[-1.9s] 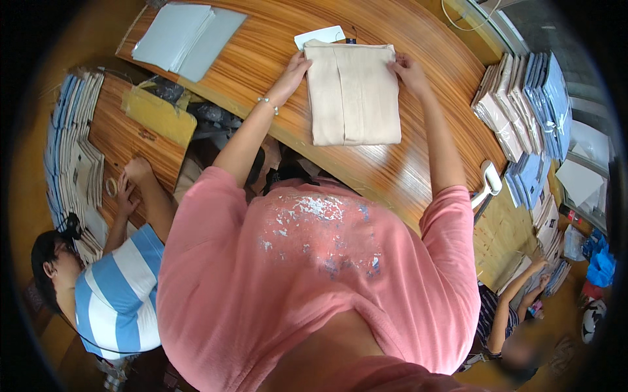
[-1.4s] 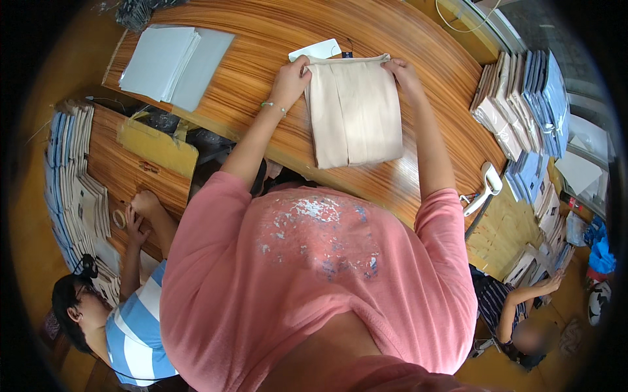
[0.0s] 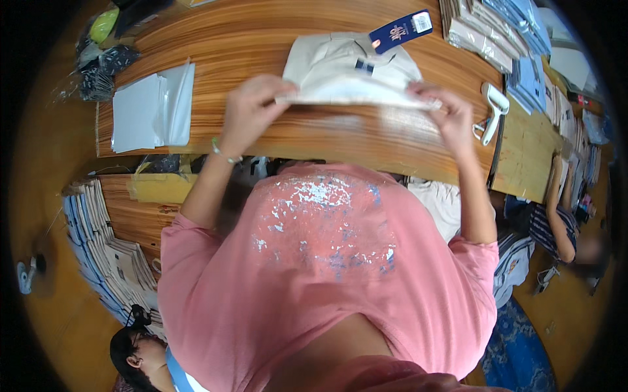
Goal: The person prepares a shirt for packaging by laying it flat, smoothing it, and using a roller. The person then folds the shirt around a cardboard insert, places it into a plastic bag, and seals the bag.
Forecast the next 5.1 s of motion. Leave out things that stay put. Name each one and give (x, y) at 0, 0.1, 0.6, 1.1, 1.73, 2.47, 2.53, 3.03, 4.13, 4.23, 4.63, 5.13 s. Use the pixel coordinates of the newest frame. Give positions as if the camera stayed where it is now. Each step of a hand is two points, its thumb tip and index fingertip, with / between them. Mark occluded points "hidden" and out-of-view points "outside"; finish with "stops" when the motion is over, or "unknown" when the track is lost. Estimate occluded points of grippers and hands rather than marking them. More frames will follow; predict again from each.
beige shirt with navy tag: (351, 71) (344, 101) (341, 106) stops
clear plastic bag: hidden hidden hidden hidden hidden hidden hidden (187, 95) (346, 43) (351, 31) (349, 34) (340, 26)
left hand: (282, 105)/(290, 90) (288, 145)/(297, 142) (294, 152)/(293, 149) (295, 155)/(295, 150) (334, 132)/(335, 124) (247, 78)/(233, 69) (201, 81)/(187, 74) (176, 102)/(179, 110) (306, 40)/(327, 42) (312, 43)/(319, 40) (305, 36)/(310, 35) (308, 61)/(306, 51)
right hand: (417, 110)/(412, 97) (398, 152)/(389, 146) (378, 158)/(381, 158) (378, 159)/(383, 152) (356, 122)/(363, 112) (393, 108)/(396, 96) (389, 101)/(389, 89) (209, 104)/(200, 91) (386, 44)/(383, 44) (393, 45)/(388, 45) (399, 52)/(395, 55) (382, 62)/(381, 62)

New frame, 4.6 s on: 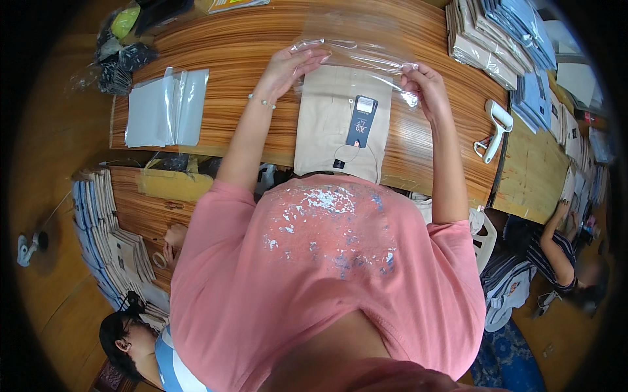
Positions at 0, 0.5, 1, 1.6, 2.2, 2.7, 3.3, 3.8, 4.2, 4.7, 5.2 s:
beige shirt with navy tag: (343, 122) (343, 122) (343, 122) (343, 122) (333, 121) (336, 73) stops
clear plastic bag: (355, 49) (349, 40) (351, 72) (340, 113) (332, 122) (335, 80) stops
left hand: (313, 49)/(319, 48) (316, 73)/(316, 63) (310, 113)/(313, 100) (297, 156)/(297, 154) (293, 173)/(292, 177) (314, 146)/(312, 142) (351, 138)/(355, 110) (356, 137)/(360, 110) (358, 132)/(359, 104) (358, 124)/(348, 94) (350, 137)/(344, 109)
right hand: (402, 68)/(399, 71) (388, 77)/(388, 77) (386, 125)/(389, 125) (377, 164)/(380, 166) (373, 177)/(375, 181) (346, 133)/(352, 126) (347, 143)/(350, 138) (349, 150)/(351, 146) (350, 151)/(351, 147) (350, 151)/(349, 147) (378, 117)/(380, 108)

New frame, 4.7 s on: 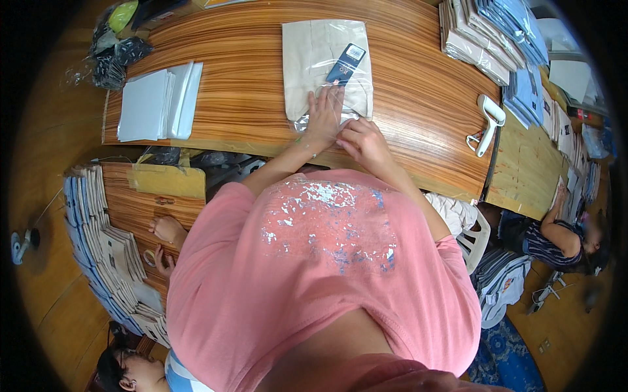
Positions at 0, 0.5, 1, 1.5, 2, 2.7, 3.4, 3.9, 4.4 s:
beige shirt with navy tag: (327, 70) (327, 70) (318, 73) (319, 70) (346, 61) (346, 64) (343, 56) (342, 66) (342, 66)
clear plastic bag: (327, 73) (328, 77) (317, 79) (318, 75) (347, 61) (345, 74) (342, 67) (343, 82) (340, 75)
thin adhesive backing strip: hidden hidden hidden hidden hidden hidden hidden (330, 121) (342, 141)
left hand: (350, 118)/(340, 88) (342, 131)/(336, 103) (319, 130)/(320, 110) (307, 128)/(315, 96) (324, 79)/(337, 78) (336, 136)/(334, 125) (344, 134)/(340, 109) (298, 114)/(298, 110) (297, 121)/(301, 117)
right hand: (342, 143)/(342, 138) (370, 110)/(372, 101) (348, 112)/(347, 105) (332, 110)/(328, 96) (365, 91)/(365, 88) (352, 111)/(347, 98) (347, 98)/(339, 80) (302, 133)/(297, 124) (368, 179)/(370, 177)

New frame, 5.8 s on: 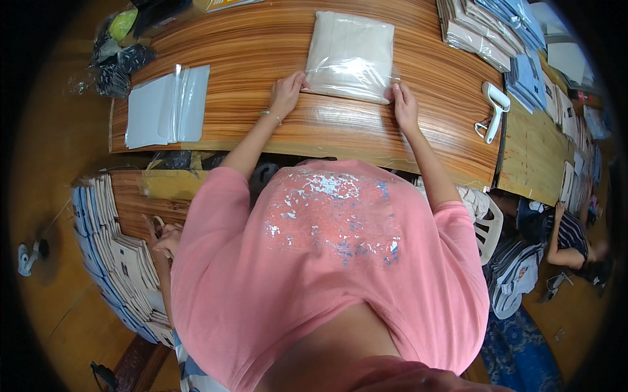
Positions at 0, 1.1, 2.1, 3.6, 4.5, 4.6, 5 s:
beige shirt with navy tag: (350, 57) (350, 53) (359, 46) (351, 54) (350, 63) (348, 63) (347, 85)
clear plastic bag: (350, 57) (350, 53) (359, 46) (352, 56) (350, 63) (348, 63) (347, 85)
left hand: (303, 76)/(304, 80) (309, 63)/(302, 57) (318, 77)/(318, 52) (353, 31)/(353, 22) (348, 44)/(340, 27) (346, 44)/(337, 26) (336, 65)/(320, 46)
right hand: (394, 86)/(389, 91) (388, 75)/(390, 77) (381, 91)/(378, 79) (353, 33)/(357, 21) (362, 37)/(368, 21) (359, 39)/(364, 22) (367, 52)/(371, 37)

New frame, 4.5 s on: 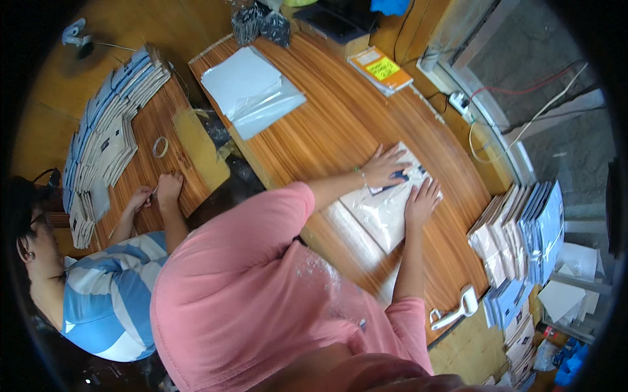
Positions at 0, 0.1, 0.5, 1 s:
beige shirt with navy tag: (390, 197) (389, 196) (372, 210) (379, 219)
clear plastic bag: (390, 197) (389, 196) (372, 210) (379, 219)
left hand: (402, 183)/(410, 166) (401, 182)/(408, 164) (380, 191)/(384, 167) (371, 198)/(371, 192)
right hand: (416, 187)/(432, 178) (413, 186)/(428, 177) (408, 201)/(421, 192) (417, 236)/(430, 232)

